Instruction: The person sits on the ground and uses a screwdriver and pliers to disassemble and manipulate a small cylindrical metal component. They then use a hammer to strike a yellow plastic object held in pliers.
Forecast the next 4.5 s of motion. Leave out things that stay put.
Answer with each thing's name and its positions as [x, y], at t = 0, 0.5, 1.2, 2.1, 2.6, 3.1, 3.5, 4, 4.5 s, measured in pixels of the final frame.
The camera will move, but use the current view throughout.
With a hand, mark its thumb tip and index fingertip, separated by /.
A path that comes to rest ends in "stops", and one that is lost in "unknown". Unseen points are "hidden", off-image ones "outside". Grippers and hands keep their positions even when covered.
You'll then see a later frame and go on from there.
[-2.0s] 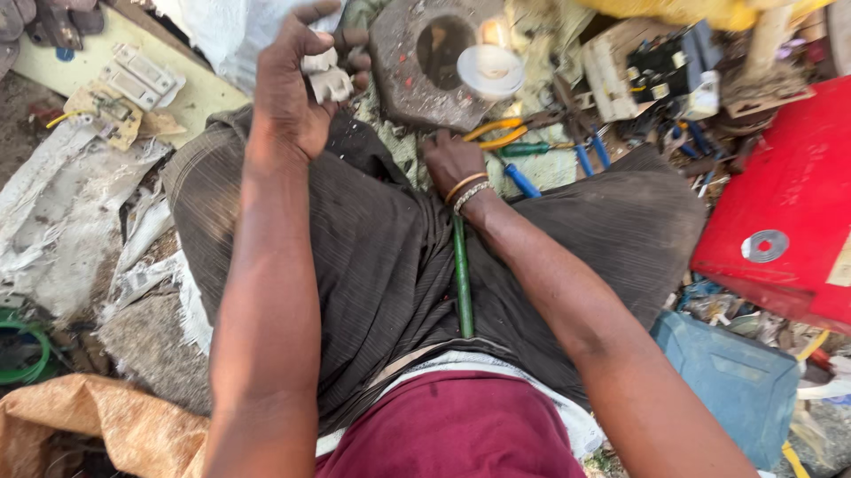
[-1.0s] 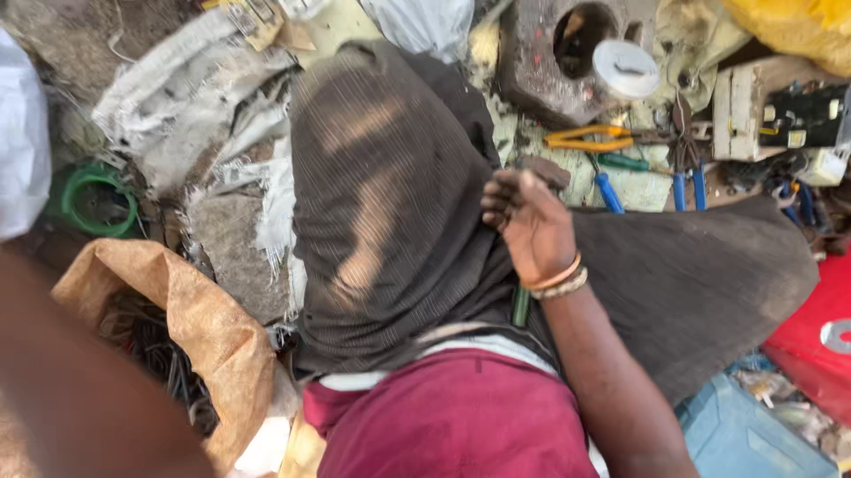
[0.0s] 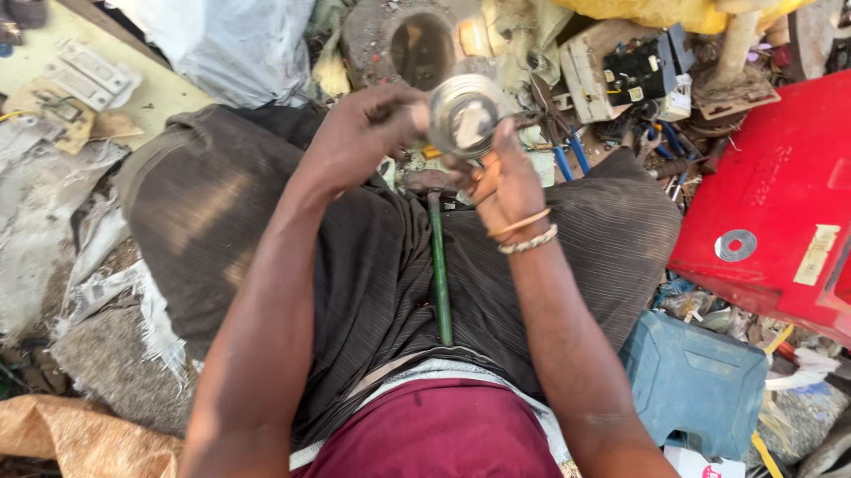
round metal component: [467, 116] [466, 119] [460, 119] [440, 119] [430, 126] [355, 52] [340, 72] [327, 94] [336, 92]
blue-handled screwdriver: [504, 184] [504, 184] [504, 184] [504, 184] [504, 184] [495, 173] [554, 165] [444, 198] [430, 167]
left hand: [424, 129]/[420, 102] [445, 160]/[446, 87] [433, 98]/[440, 75] [431, 100]/[439, 88] [438, 115]/[395, 65] [325, 45]/[350, 21] [262, 39]/[345, 22] [264, 58]/[330, 14] [290, 54]/[346, 39]
right hand: [512, 118]/[476, 112] [517, 130]/[474, 124] [513, 129]/[475, 125] [418, 175]/[468, 103] [460, 142]/[437, 156] [504, 186]/[515, 176] [563, 179]/[561, 155] [447, 217]/[461, 191] [426, 190]/[444, 158]

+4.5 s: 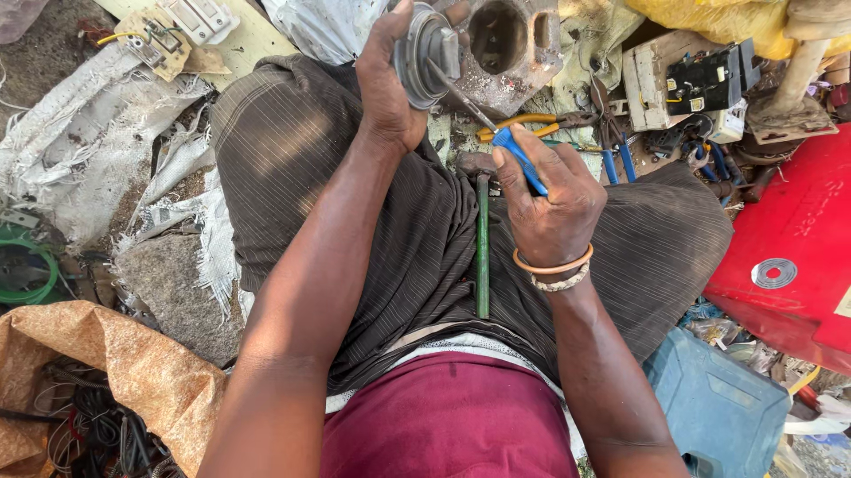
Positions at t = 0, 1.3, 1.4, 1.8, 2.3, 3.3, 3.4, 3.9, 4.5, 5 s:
round metal component: [427, 56] [421, 81] [418, 88] [414, 90] [404, 79] [382, 75] [377, 71] [368, 68] [379, 69] [434, 75]
blue-handled screwdriver: [503, 137] [484, 130] [481, 134] [469, 125] [428, 148] [426, 127] [420, 123] [418, 135] [424, 97] [527, 139]
left hand: [394, 13]/[443, 10] [401, 37]/[427, 31] [405, 41]/[429, 35] [407, 43]/[423, 47] [381, 35]/[404, 33] [337, 33]/[371, 31] [330, 37]/[365, 33] [321, 23]/[348, 25] [338, 42]/[359, 29] [426, 55]/[436, 31]
right hand: [498, 154]/[522, 125] [472, 137]/[487, 114] [468, 140]/[487, 113] [469, 126]/[457, 146] [435, 134]/[416, 174] [422, 111]/[430, 133] [420, 110]/[428, 135] [414, 109]/[413, 126] [422, 113]/[419, 94] [479, 127]/[495, 122]

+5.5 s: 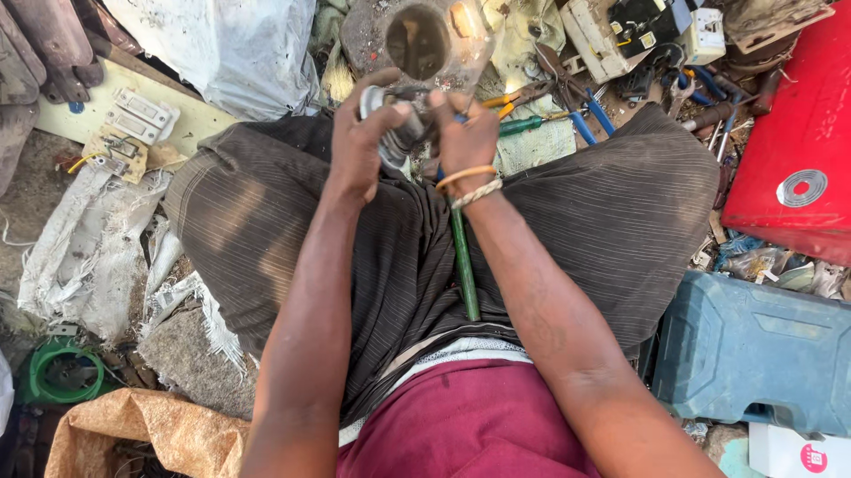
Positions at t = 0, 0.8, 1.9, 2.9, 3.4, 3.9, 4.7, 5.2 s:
round metal component: [396, 125] [396, 98] [386, 124] [385, 162] [349, 265] [349, 93] [328, 81] [332, 80]
blue-handled screwdriver: [455, 122] [440, 108] [449, 128] [417, 148] [441, 125] [467, 102] [423, 141] [405, 170]
thin steel rim ring: hidden hidden [375, 102] [358, 116] [291, 71] hidden hidden hidden
cream ring washer: hidden hidden hidden hidden hidden [350, 93] [332, 76] [335, 75]
left hand: [399, 117]/[396, 78] [413, 94]/[396, 78] [391, 85]/[386, 93] [354, 76]/[353, 83] [282, 57]/[274, 66] [290, 67]/[316, 62] [259, 62]/[331, 32] [265, 67]/[330, 34]
right hand: [431, 93]/[426, 105] [413, 109]/[417, 127] [420, 111]/[422, 144] [394, 147]/[401, 159] [371, 256]/[374, 252] [423, 28]/[432, 16] [400, 153]/[402, 101] [403, 189]/[400, 153]

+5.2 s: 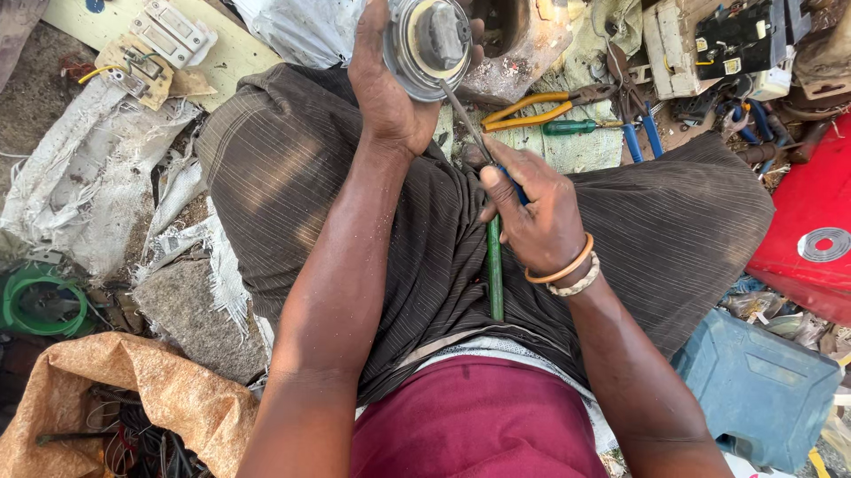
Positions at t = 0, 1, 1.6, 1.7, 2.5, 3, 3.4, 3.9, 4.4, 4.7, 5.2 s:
round metal component: [431, 45] [401, 42] [410, 37] [414, 37] [416, 48] [417, 61] [433, 69] [481, 99] [442, 72] [441, 69] [414, 56]
blue-handled screwdriver: [489, 157] [462, 138] [474, 131] [475, 134] [463, 149] [453, 143] [475, 152] [544, 112] [531, 170] [507, 174] [449, 167]
cream ring washer: [436, 41] [401, 31] [415, 27] [418, 28] [430, 38] [434, 50] [438, 59] [444, 61] [450, 63] [447, 60] [418, 43]
left hand: [369, 15]/outside [343, 21]/[394, 2] [363, 16]/outside [367, 13]/outside [348, 13]/outside [388, 24]/[403, 13] [388, 31]/[437, 7] [445, 37]/outside [413, 20]/[446, 20] [408, 19]/[439, 16] [369, 25]/[389, 4]
right hand: [486, 176]/[484, 138] [449, 160]/[454, 120] [467, 156]/[468, 116] [467, 151]/[468, 110] [450, 156]/[459, 117] [448, 156]/[455, 117] [460, 151]/[473, 111] [477, 140]/[529, 108] [514, 174]/[525, 137] [495, 182]/[503, 147] [439, 176]/[452, 141]

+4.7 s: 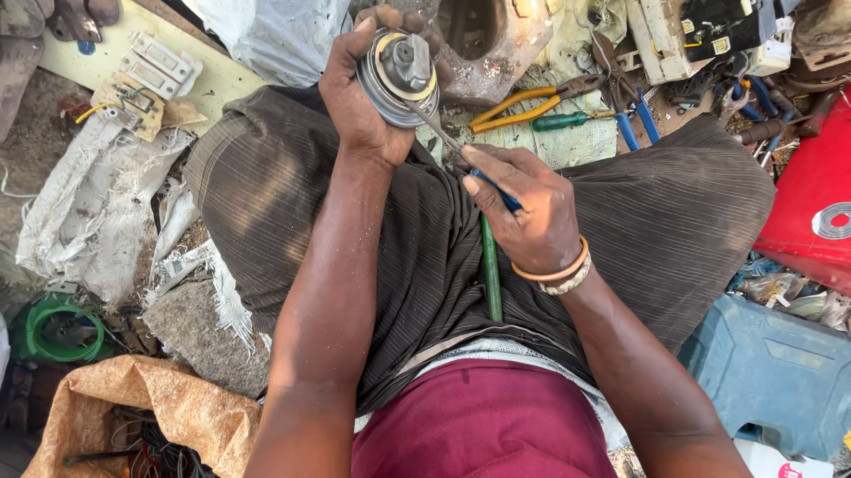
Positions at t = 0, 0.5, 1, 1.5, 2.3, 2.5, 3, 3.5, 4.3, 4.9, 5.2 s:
round metal component: [400, 77] [377, 67] [445, 100] [453, 113] [364, 70] [403, 61] [361, 88] [409, 75] [362, 78] [431, 75] [451, 81]
blue-handled screwdriver: [476, 173] [424, 171] [497, 123] [503, 107] [522, 160] [560, 130] [449, 173] [537, 193] [533, 69] stops
green screwdriver handle: [558, 121] [558, 121] [558, 121] [558, 121] [558, 121] [558, 121] [558, 121] [558, 121] [558, 121] [623, 124] [666, 125]
cream ring washer: [406, 68] [378, 54] hidden hidden [489, 126] [552, 73] hidden hidden hidden hidden hidden
left hand: [362, 33]/[391, 27] [328, 42]/[346, 20] [424, 52]/[471, 36] [439, 63]/[477, 48] [322, 38]/[349, 18] [359, 30]/[372, 22] [297, 67]/[346, 24] [344, 39]/outside [310, 38]/[368, 11] [413, 28]/[426, 21] [436, 38]/[433, 20]
right hand: [464, 182]/[468, 147] [412, 181]/[421, 146] [431, 165]/[481, 75] [432, 155]/[471, 66] [516, 121]/[496, 113] [538, 84]/[532, 69] [398, 174]/[389, 135] [524, 199]/[535, 165] [603, 120]/[608, 95] [550, 138]/[542, 128] [656, 133]/[675, 122]

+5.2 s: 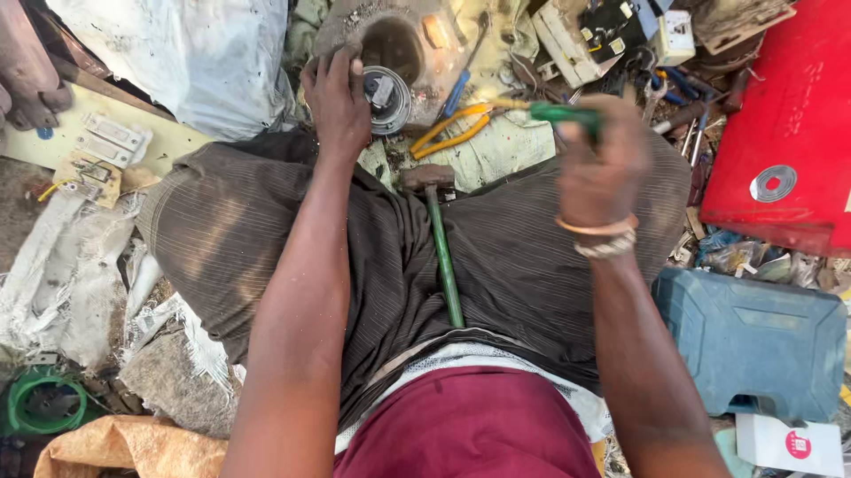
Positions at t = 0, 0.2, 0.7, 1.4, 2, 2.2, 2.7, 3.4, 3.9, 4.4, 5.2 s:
round metal component: [380, 100] [375, 97] [375, 97] [375, 97] [375, 97] [375, 97] [375, 97] [375, 97] [375, 97] [375, 97] [424, 136]
green screwdriver handle: [566, 117] [566, 170] [444, 229] [416, 232] [532, 210] [538, 193] [537, 177] [431, 226] [395, 221] [402, 225] [519, 152]
yellow-sleeved screwdriver shaft: [503, 104] [516, 84] [405, 133] [371, 150] [416, 176] [401, 189] [381, 175] [293, 156] [295, 139] [328, 162] [516, 67]
left hand: [354, 61]/[350, 45] [384, 97]/[384, 95] [404, 132]/[432, 160] [358, 126]/[384, 158] [428, 166]/[430, 164] [451, 190]/[447, 177] [413, 156]/[424, 160] [211, 113]/[282, 147] [237, 109]/[307, 136] [261, 112]/[317, 144] [436, 173]/[406, 82]
right hand: [564, 125]/[578, 112] [577, 187]/[584, 180] [454, 229]/[452, 246] [424, 233]/[424, 251] [520, 219]/[529, 188] [525, 201]/[532, 172] [533, 184]/[528, 158] [441, 226]/[431, 208] [398, 227]/[408, 202] [405, 218]/[408, 207] [492, 155]/[503, 140]

